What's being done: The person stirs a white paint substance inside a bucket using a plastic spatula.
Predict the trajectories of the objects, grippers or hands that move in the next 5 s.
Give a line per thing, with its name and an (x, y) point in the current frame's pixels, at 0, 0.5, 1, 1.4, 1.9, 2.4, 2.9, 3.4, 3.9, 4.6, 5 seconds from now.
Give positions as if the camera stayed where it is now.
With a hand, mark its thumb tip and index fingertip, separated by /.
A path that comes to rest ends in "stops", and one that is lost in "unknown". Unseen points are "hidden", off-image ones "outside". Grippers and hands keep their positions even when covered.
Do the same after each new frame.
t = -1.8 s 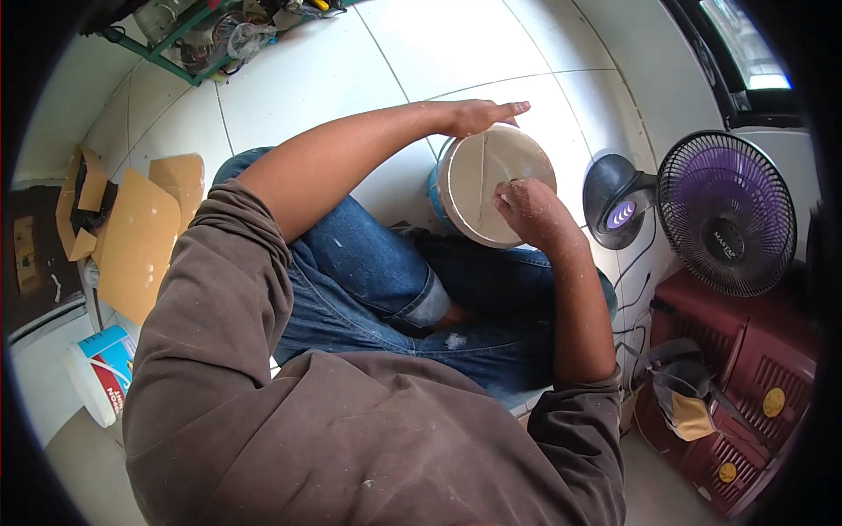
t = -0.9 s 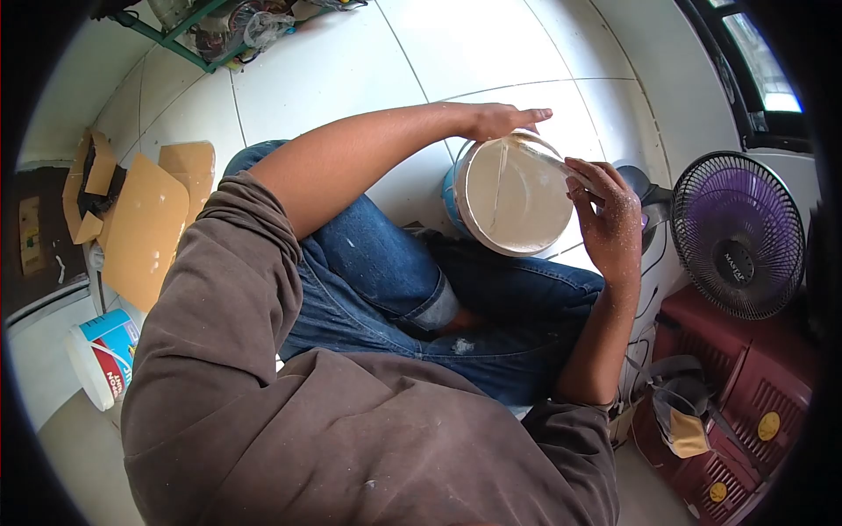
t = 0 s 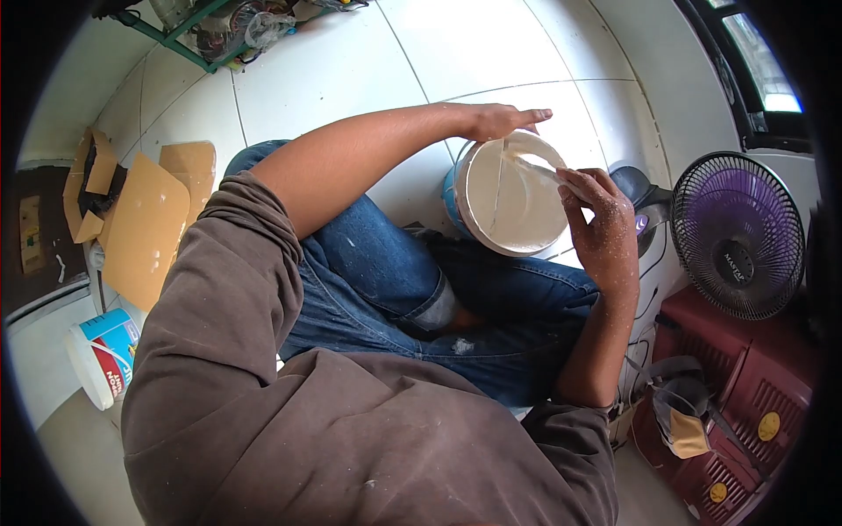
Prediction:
white paint-covered spatula (brush-like stirrer): (543, 172) (530, 204) (539, 189) (544, 162) (536, 195) (530, 202) (543, 163) (527, 216) (511, 214) (557, 155) (532, 204)
right hand: (571, 188)/(564, 171) (544, 214)/(538, 209) (558, 205)/(549, 191) (575, 183)/(569, 162) (557, 207)/(551, 196) (547, 214)/(540, 201) (572, 181)/(566, 161) (544, 219)/(536, 213) (525, 213)/(517, 205) (579, 173)/(576, 152) (544, 210)/(540, 207)

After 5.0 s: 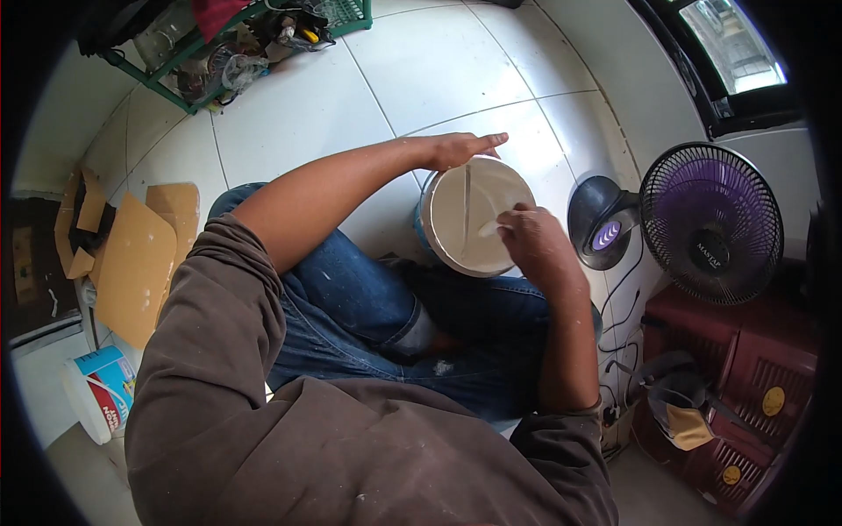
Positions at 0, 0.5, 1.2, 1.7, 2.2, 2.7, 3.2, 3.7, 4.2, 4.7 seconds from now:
white paint-covered spatula (brush-like stirrer): (496, 225) (500, 207) (495, 169) (497, 193) (488, 237) (499, 208) (506, 175) (503, 217) (478, 193) (495, 215)
right hand: (508, 230)/(504, 227) (519, 214)/(511, 200) (525, 199)/(516, 178) (528, 207)/(516, 192) (502, 238)/(494, 234) (517, 215)/(506, 204) (531, 192)/(527, 175) (519, 218)/(515, 215) (489, 200)/(482, 192) (513, 220)/(508, 218)

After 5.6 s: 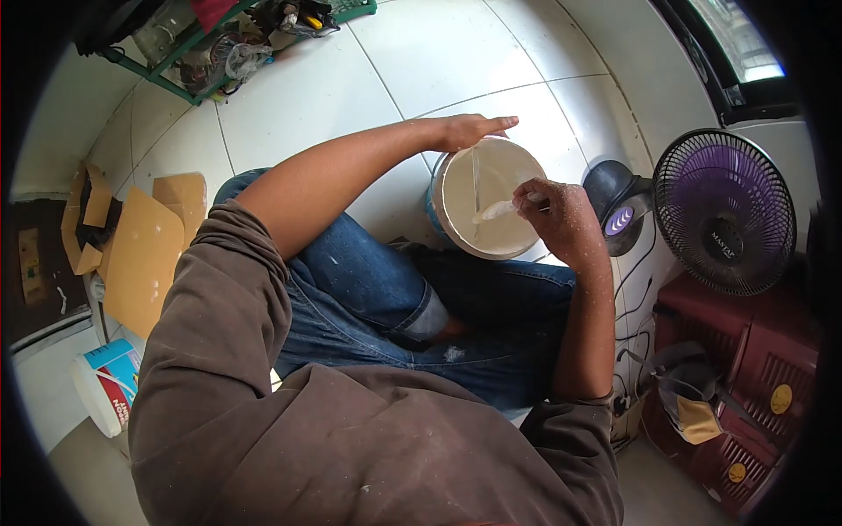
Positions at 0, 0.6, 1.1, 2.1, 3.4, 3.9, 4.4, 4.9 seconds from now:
white paint-covered spatula (brush-like stirrer): (505, 208) (505, 176) (512, 158) (495, 196) (513, 157) (500, 191) (507, 162) (515, 158)
right hand: (525, 204)/(523, 196) (530, 176)/(531, 167) (543, 163)/(545, 155) (508, 201)/(497, 192) (544, 178)/(541, 161) (518, 200)/(507, 191) (534, 179)/(528, 161) (552, 180)/(544, 159)

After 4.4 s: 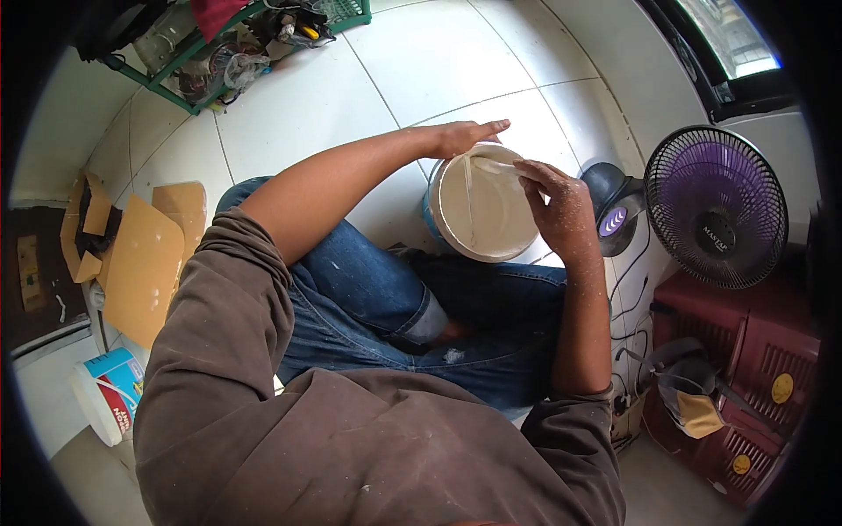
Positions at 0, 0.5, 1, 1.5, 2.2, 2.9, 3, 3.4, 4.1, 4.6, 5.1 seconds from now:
white paint-covered spatula (brush-like stirrer): (501, 167) (509, 163) (498, 167) (491, 196) (493, 204) (518, 164) (517, 164) (509, 162) stops
left hand: (509, 129)/(499, 152) (510, 125)/(500, 155) (510, 124)/(499, 154) (504, 123)/(494, 152) (506, 124)/(498, 157) (506, 126)/(499, 155) (506, 125)/(497, 155) (507, 124)/(499, 154) (507, 123)/(497, 151) (505, 116)/(497, 148) (502, 111)/(497, 146)
right hand: (527, 183)/(521, 165) (544, 182)/(536, 162) (533, 196)/(519, 177) (528, 220)/(510, 201) (507, 204)/(501, 194) (551, 176)/(544, 158) (555, 176)/(548, 157) (542, 174)/(538, 157) (539, 175)/(535, 156) (537, 176)/(534, 158) (531, 176)/(530, 158)

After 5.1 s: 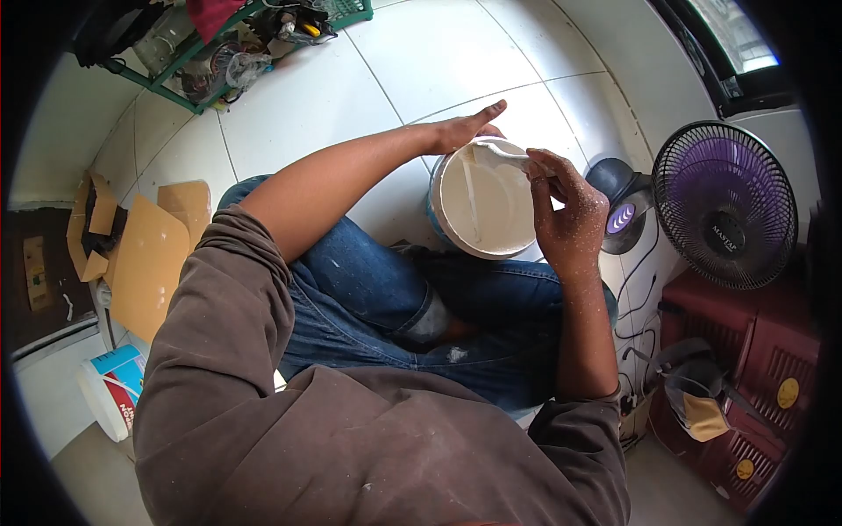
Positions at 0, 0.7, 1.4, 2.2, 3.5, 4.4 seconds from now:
white paint-covered spatula (brush-like stirrer): (508, 155) (503, 159) (504, 162) (508, 162) (508, 183) (510, 167)
right hand: (534, 172)/(532, 153) (520, 179)/(521, 159) (523, 176)/(524, 158) (522, 169)/(519, 156) (522, 194)/(514, 180) (535, 191)/(525, 164)

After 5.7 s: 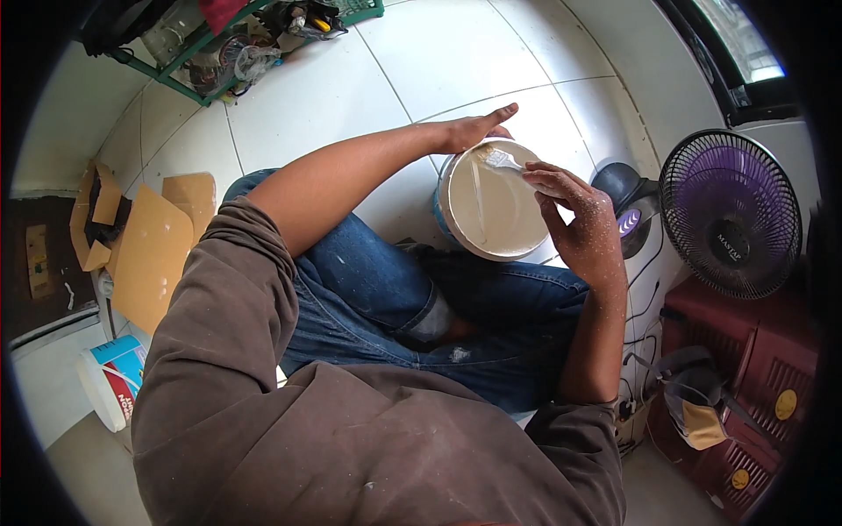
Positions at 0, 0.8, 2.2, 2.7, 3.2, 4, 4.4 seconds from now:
white paint-covered spatula (brush-like stirrer): (512, 164) (527, 195) (526, 169) (515, 161) (514, 162) (510, 165) (504, 162)
right hand: (546, 197)/(532, 174) (540, 202)/(532, 187) (554, 184)/(546, 168) (544, 184)/(536, 166) (545, 185)/(537, 167) (537, 185)/(529, 166) (531, 184)/(523, 164)

